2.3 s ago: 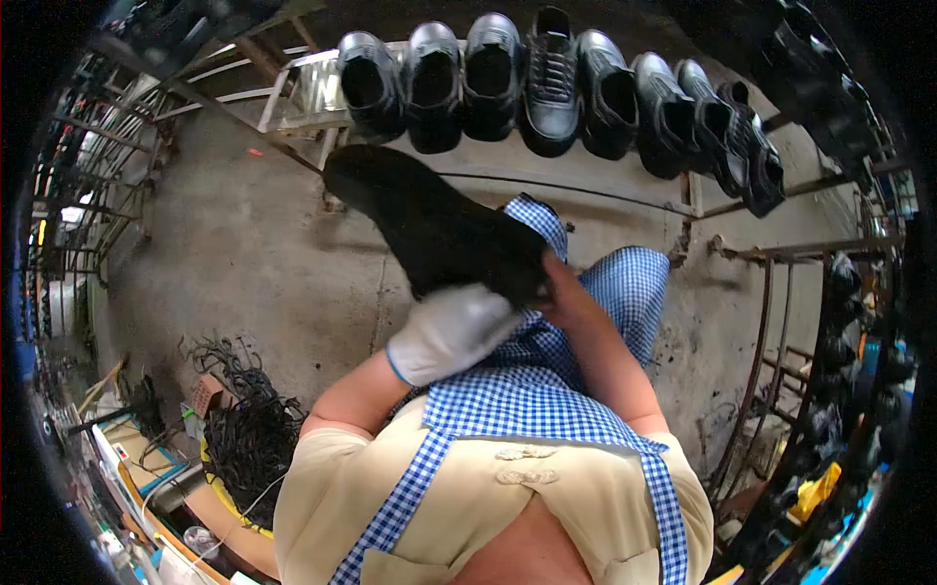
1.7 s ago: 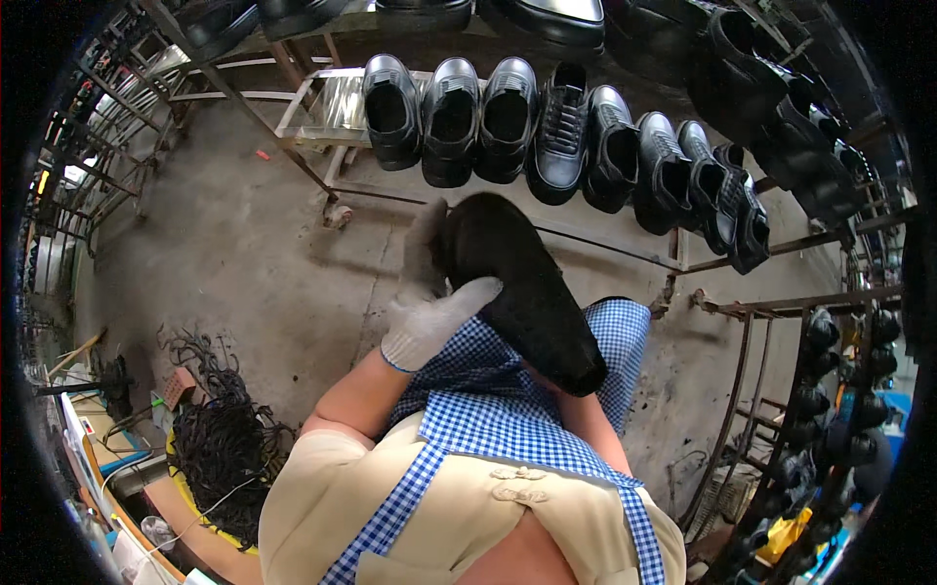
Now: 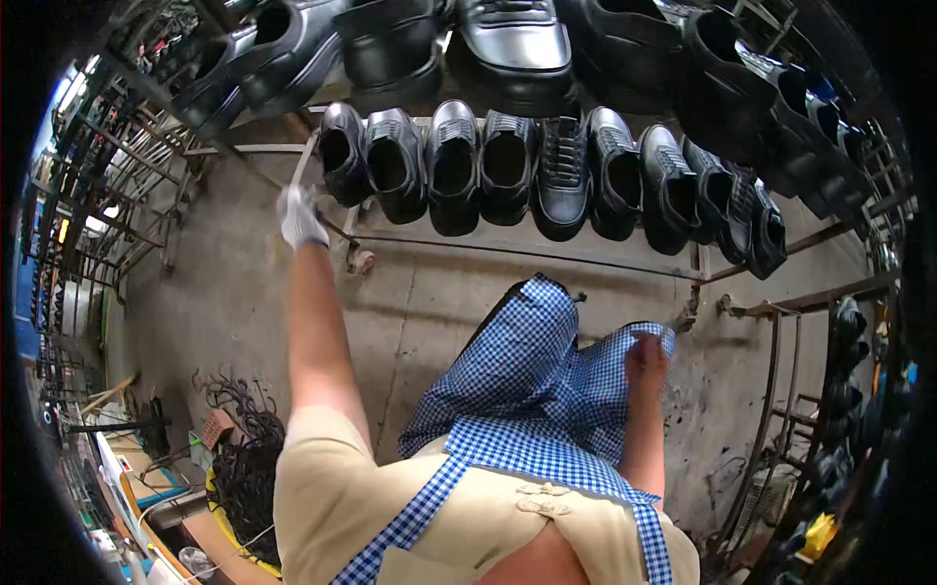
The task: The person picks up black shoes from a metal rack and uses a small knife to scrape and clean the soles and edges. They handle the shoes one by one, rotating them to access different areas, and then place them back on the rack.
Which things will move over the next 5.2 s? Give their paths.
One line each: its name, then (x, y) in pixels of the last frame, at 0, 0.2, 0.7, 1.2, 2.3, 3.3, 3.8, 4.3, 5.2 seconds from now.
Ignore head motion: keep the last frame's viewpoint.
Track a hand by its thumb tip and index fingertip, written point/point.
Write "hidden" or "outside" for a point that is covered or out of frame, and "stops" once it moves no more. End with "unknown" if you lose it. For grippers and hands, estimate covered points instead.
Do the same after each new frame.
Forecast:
wheeled metal shoe rack: (520, 168) (520, 168) (562, 160) (578, 142) (439, 177) (415, 243) (351, 249) (260, 277) (217, 265)
small knife: (644, 348) (679, 346) (680, 364) (817, 279) hidden hidden hidden hidden (292, 337)
left hand: (302, 191)/(311, 185) (451, 244)/(430, 246) (456, 206)/(467, 196) (460, 195)/(469, 191) (379, 251)/(380, 238) (347, 326)/(346, 316) (290, 337)/(294, 320) (379, 368)/(385, 368) (417, 322)/(413, 308)
right hand: (647, 336)/(632, 336) (674, 338)/(661, 338) (674, 351)/(663, 353) (811, 271)/(805, 267) (809, 200)/(811, 197) (783, 155)/(778, 161) (700, 135)/(703, 116) (471, 173)/(497, 151) (338, 367)/(334, 325)

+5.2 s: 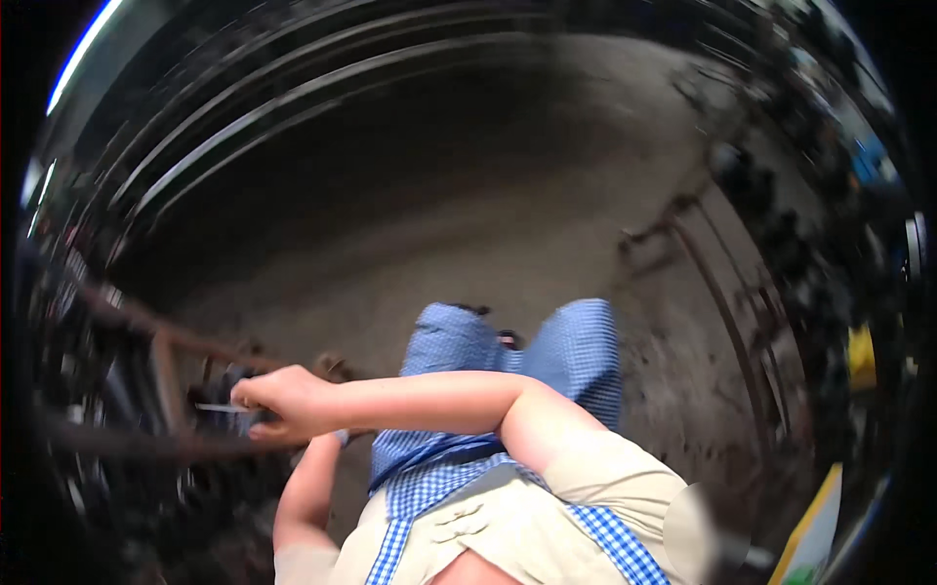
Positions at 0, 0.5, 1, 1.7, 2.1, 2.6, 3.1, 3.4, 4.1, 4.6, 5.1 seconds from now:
wheeled metal shoe rack: (168, 388) (228, 356) hidden hidden hidden hidden hidden hidden hidden hidden hidden
small knife: (223, 408) (609, 285) (680, 340) (702, 404) (712, 466) (702, 435) (714, 414) (712, 402) hidden hidden hidden
black leather shoe: hidden hidden hidden (763, 84) (763, 84) (763, 84) (763, 90) (753, 71) (762, 290) (755, 439) (741, 456)
left hand: (353, 400)/(346, 391) (431, 349)/(422, 340) (489, 335)/(487, 329) (530, 352)/(525, 353) (685, 227)/(688, 226) (767, 99)/(769, 77) (765, 83)/(766, 73) (759, 55)/(751, 46) (770, 272)/(770, 261) (785, 412)/(779, 431) (769, 445)/(765, 453)
right hand: (262, 424)/(249, 393) (593, 280)/(589, 279) (677, 327)/(667, 326) (701, 394)/(693, 393) (711, 454)/(699, 450) (699, 429)/(688, 423) (713, 408)/(700, 403) (715, 394)/(703, 391) (729, 342)/(772, 340) (767, 452)/(757, 448) unknown

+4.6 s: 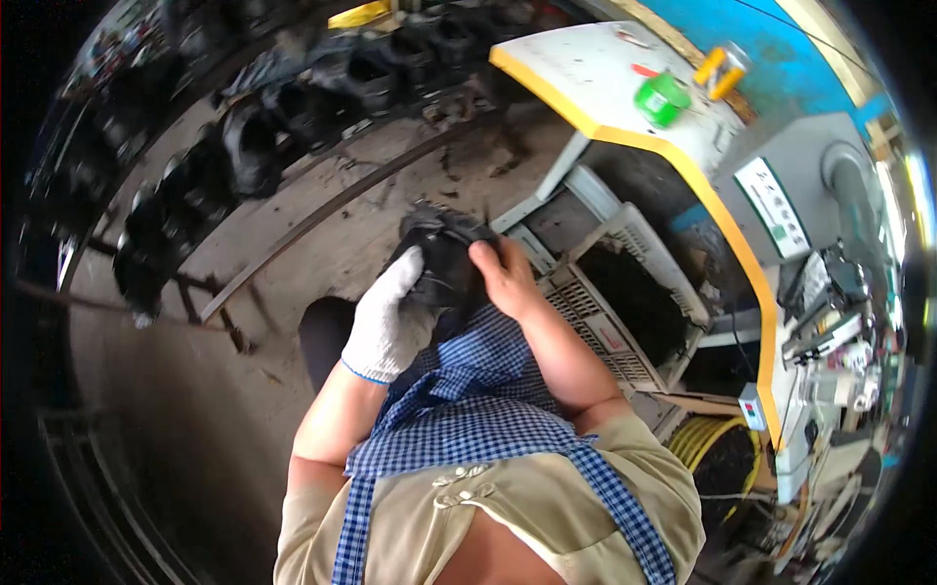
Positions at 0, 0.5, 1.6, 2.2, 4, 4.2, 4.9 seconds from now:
small knife: hidden (707, 127) (597, 198) (686, 203) (727, 143) (716, 97) (477, 263)
black leather shoe: (442, 266) (465, 267) (476, 254) (479, 247) (477, 250) (480, 252) (435, 253)
flat metal sharpening file: hidden (691, 105) (541, 188) (605, 153) (688, 101) (692, 86) hidden
left hand: (404, 252)/(433, 240) (450, 230)/(462, 225) (480, 215)/(486, 205) (480, 215)/(488, 209) (475, 221)/(483, 213) (470, 223)/(483, 220) (452, 284)/(473, 253)
right hand: (462, 247)/(453, 241) (674, 112)/(684, 112) (583, 194)/(568, 198) (645, 189)/(638, 179) (709, 133)/(704, 127) (693, 99)/(703, 101) (511, 238)/(503, 221)

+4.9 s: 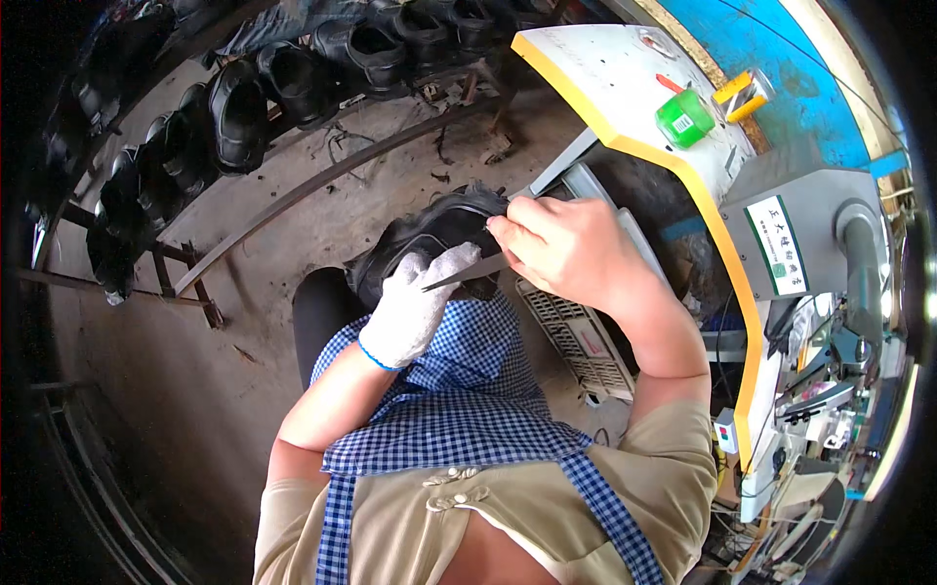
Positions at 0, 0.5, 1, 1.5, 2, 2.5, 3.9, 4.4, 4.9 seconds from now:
small knife: (471, 272) (493, 230) (489, 231) (409, 238) (395, 244) (411, 274) (437, 242) (438, 248) (440, 256)
black leather shoe: (425, 249) (418, 251) (399, 261) (340, 287) (335, 278) (290, 261) (291, 327) (318, 259) (308, 339)
left hand: (440, 285)/(466, 255) (454, 270)/(458, 255) (448, 282)/(452, 257) (389, 282)/(393, 272) (378, 278)/(380, 270) (376, 309)/(361, 298) (330, 346)/(315, 317) (337, 408)/(316, 366) (278, 318)/(268, 251)
right hand: (511, 249)/(505, 230) (474, 238)/(500, 200) (459, 232)/(479, 211) (399, 235)/(399, 214) (412, 238)/(413, 217) (405, 286)/(401, 274) (407, 246)/(409, 225) (380, 311)/(344, 305) (390, 286)/(378, 254)

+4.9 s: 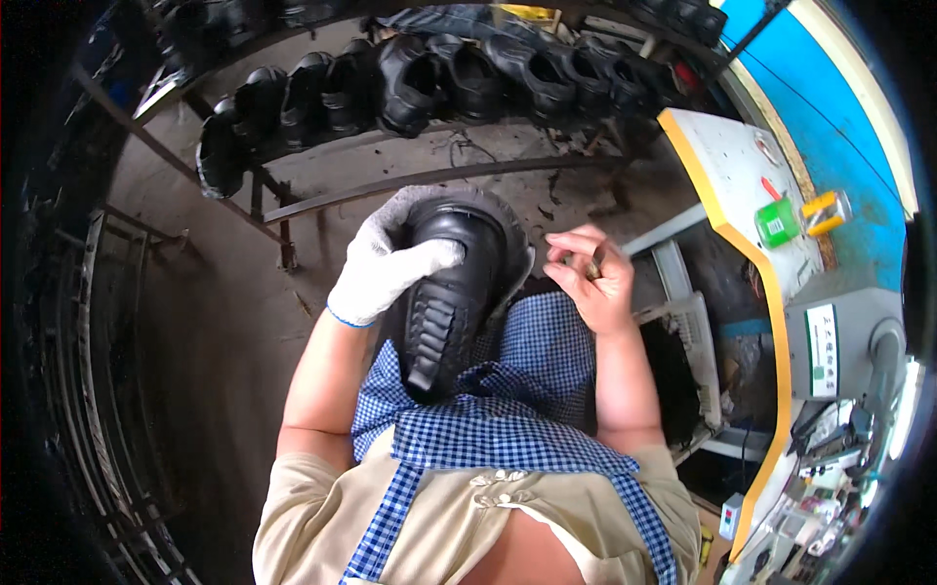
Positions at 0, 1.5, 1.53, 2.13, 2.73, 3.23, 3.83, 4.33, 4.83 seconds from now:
small knife: (590, 265) hidden hidden (360, 279) (501, 236) outside outside (624, 3) (687, 3)
black leather shoe: (454, 290) (406, 247) (401, 247) (150, 198) (128, 84) (135, 80) stops
left hand: (458, 254)/(457, 199) (315, 180)/(312, 165) (309, 186)/(300, 172) (186, 296)/(155, 281) (111, 88)/(99, 76) outside outside outside outside
right hand: (538, 275)/(540, 245) (465, 323)/(448, 312) (460, 325)/(446, 312) (348, 313)/(333, 255) (479, 234)/(470, 235) outside (575, 4)/(590, 2) outside/(593, 12) (674, 13)/(693, 1)

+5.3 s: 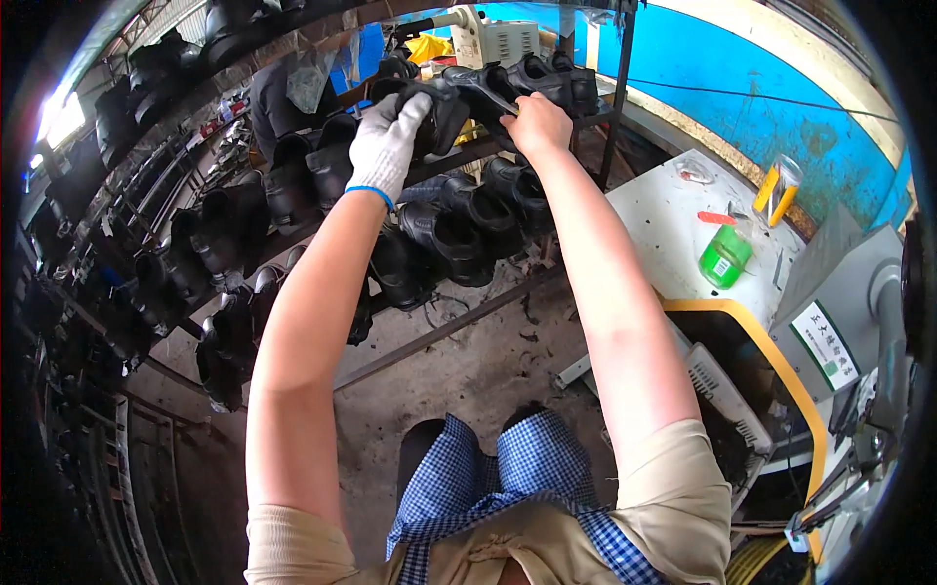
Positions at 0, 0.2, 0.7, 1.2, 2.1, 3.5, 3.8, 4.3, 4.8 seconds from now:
small knife: (499, 99) (529, 86) (529, 224) (513, 430) (495, 424) (476, 396) (479, 397) (483, 414) (464, 404)
black leather shoe: (432, 114) (457, 118) (506, 399) (434, 461) (433, 457) (436, 454) (429, 448) (449, 458) (455, 459)
left hand: (424, 96)/(426, 96) (438, 95)/(448, 94) (464, 388)/(502, 377) (474, 474)/(478, 453) (471, 451)/(483, 443) (456, 446)/(464, 433) (464, 449)/(467, 434) (447, 452)/(460, 434) (452, 452)/(466, 436)
right hand: (506, 120)/(519, 111) (524, 95)/(536, 81) (523, 406)/(535, 355) (478, 459)/(491, 412) (478, 429)/(490, 416) (480, 424)/(476, 406) (470, 431)/(474, 405) (464, 437)/(473, 411) (459, 432)/(478, 414)

